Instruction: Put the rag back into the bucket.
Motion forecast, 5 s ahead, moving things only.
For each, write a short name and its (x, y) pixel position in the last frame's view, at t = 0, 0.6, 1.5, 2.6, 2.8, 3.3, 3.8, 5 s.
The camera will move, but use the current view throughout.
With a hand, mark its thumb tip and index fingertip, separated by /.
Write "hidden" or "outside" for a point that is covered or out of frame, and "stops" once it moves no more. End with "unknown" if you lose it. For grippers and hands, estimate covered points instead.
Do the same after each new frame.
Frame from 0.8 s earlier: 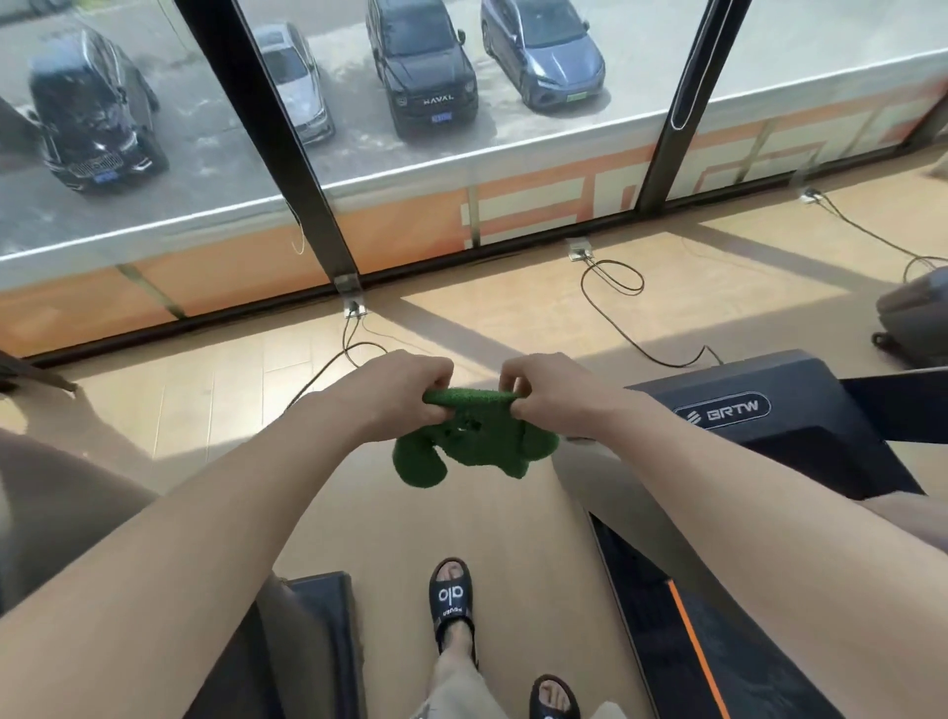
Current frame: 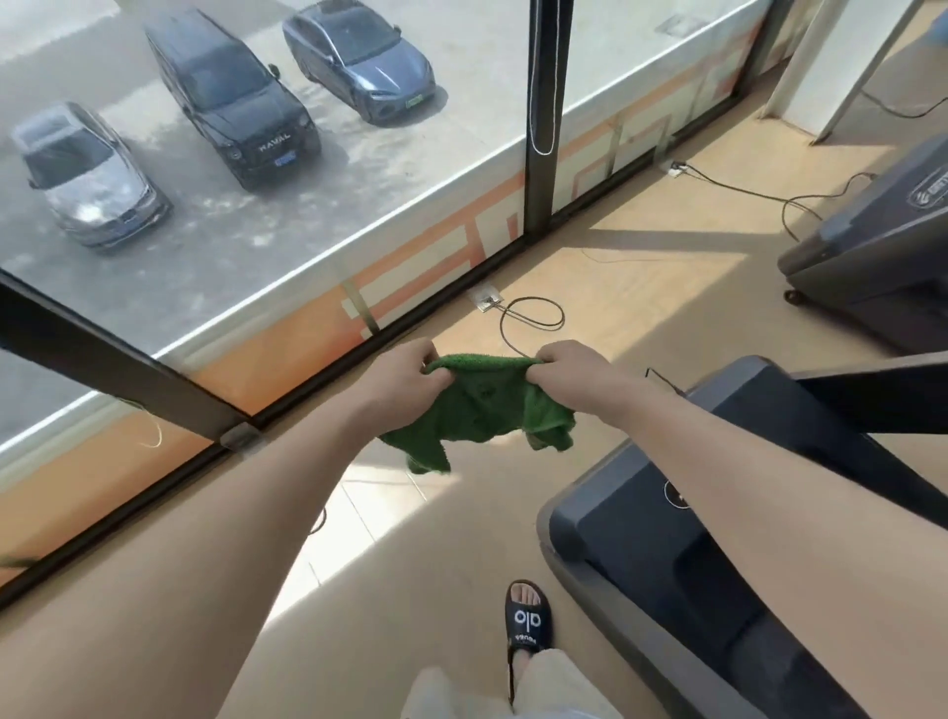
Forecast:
green rag: (481, 403) (508, 181) (736, 38) outside outside outside outside outside
left hand: (452, 360)/(440, 370) (538, 151)/(521, 169) outside/(736, 11) outside outside outside outside outside
right hand: (536, 373)/(539, 386) (545, 142)/(512, 160) (744, 37)/(749, 39) outside outside outside outside outside

